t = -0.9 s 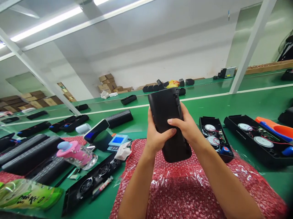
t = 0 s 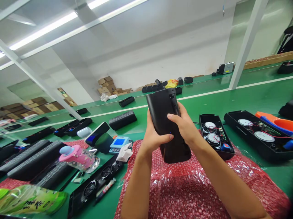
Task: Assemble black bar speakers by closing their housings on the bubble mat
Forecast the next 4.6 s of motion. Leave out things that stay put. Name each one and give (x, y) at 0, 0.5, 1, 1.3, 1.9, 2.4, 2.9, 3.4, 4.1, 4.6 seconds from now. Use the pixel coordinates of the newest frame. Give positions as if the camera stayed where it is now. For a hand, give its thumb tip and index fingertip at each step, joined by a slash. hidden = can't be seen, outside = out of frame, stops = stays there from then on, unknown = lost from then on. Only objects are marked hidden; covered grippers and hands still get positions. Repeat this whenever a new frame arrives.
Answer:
black bar speaker: (168, 126) (167, 126) (166, 127) (166, 127) (166, 126) (166, 127) (166, 127) (166, 127) (166, 127) (161, 128)
left hand: (175, 135)/(154, 106) (174, 134)/(157, 107) (172, 135)/(155, 107) (173, 135)/(155, 107) (173, 135)/(155, 106) (173, 135)/(155, 107) (173, 135)/(154, 107) (173, 135)/(155, 107) (174, 135)/(154, 107) (169, 140)/(147, 107)
right hand: (167, 113)/(172, 100) (174, 108)/(173, 101) (173, 108)/(172, 103) (174, 108)/(171, 103) (174, 108)/(171, 102) (174, 108)/(172, 102) (174, 108)/(172, 102) (174, 108)/(172, 103) (173, 108)/(171, 102) (163, 142)/(170, 101)

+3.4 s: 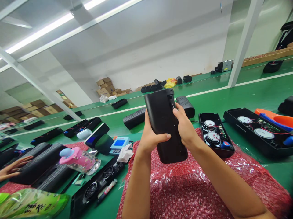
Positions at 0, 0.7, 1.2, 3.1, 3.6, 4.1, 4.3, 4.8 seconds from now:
black bar speaker: (166, 127) (166, 127) (161, 128) (159, 132) (159, 132) (160, 131) (166, 128) (162, 116)
left hand: (173, 135)/(154, 107) (173, 135)/(153, 107) (169, 140)/(146, 107) (171, 151)/(143, 106) (170, 150)/(143, 106) (172, 146)/(145, 106) (158, 135)/(149, 105) (154, 116)/(162, 117)
right hand: (173, 107)/(171, 102) (172, 107)/(170, 102) (163, 142)/(169, 100) unknown

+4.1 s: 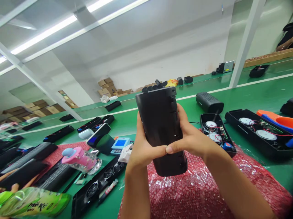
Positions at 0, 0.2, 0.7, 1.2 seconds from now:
black bar speaker: (162, 131) (168, 128) (164, 117) (164, 108)
left hand: (174, 146)/(147, 106) (160, 135)/(151, 105) (155, 117)/(163, 117) (154, 123)/(147, 112)
right hand: (165, 148)/(171, 99) (174, 134)/(171, 101) (174, 112)/(172, 104) (178, 111)/(168, 117)

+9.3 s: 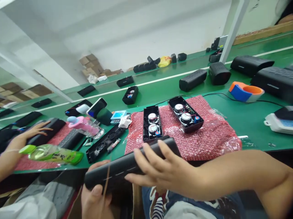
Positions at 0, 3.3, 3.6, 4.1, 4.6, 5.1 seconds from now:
black speaker grille cover: (130, 165) (154, 164) (160, 154) (161, 154) stops
black speaker grille cover: hidden (204, 98) (206, 110) stops
left hand: (97, 185)/(103, 167) (138, 159)/(135, 159) (144, 150)/(141, 149) (147, 147)/(144, 148) stops
right hand: (145, 176)/(123, 176) (198, 105)/(208, 93) (198, 104)/(202, 101) (190, 108)/(188, 107) (188, 108)/(187, 104) (158, 123)/(159, 117)

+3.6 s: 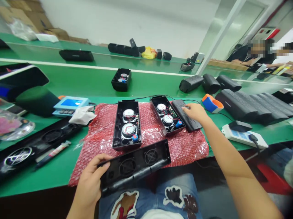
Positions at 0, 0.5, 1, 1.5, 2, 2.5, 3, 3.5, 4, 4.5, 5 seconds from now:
black speaker grille cover: (135, 165) (136, 165) (137, 165) (138, 164) (141, 163) (139, 164) (159, 192) (113, 122) (130, 122) stops
black speaker grille cover: (186, 115) (186, 115) (186, 115) (186, 115) (186, 115) (186, 115) (186, 115) (185, 116) (188, 111) (167, 114) (166, 114)
open speaker housing with drivers: (128, 124) (128, 124) (128, 124) (128, 125) (129, 124) (130, 124) (135, 125) (135, 125) (135, 125) hidden hidden
right hand: (181, 109)/(183, 106) (172, 111)/(170, 110) (171, 111)/(170, 107) (137, 123)/(138, 116) (139, 121)/(135, 117) (136, 120)/(137, 117) (164, 141)/(171, 147) (179, 113)/(187, 109) (180, 108)/(186, 100) (159, 111)/(165, 100) (157, 112)/(165, 100)

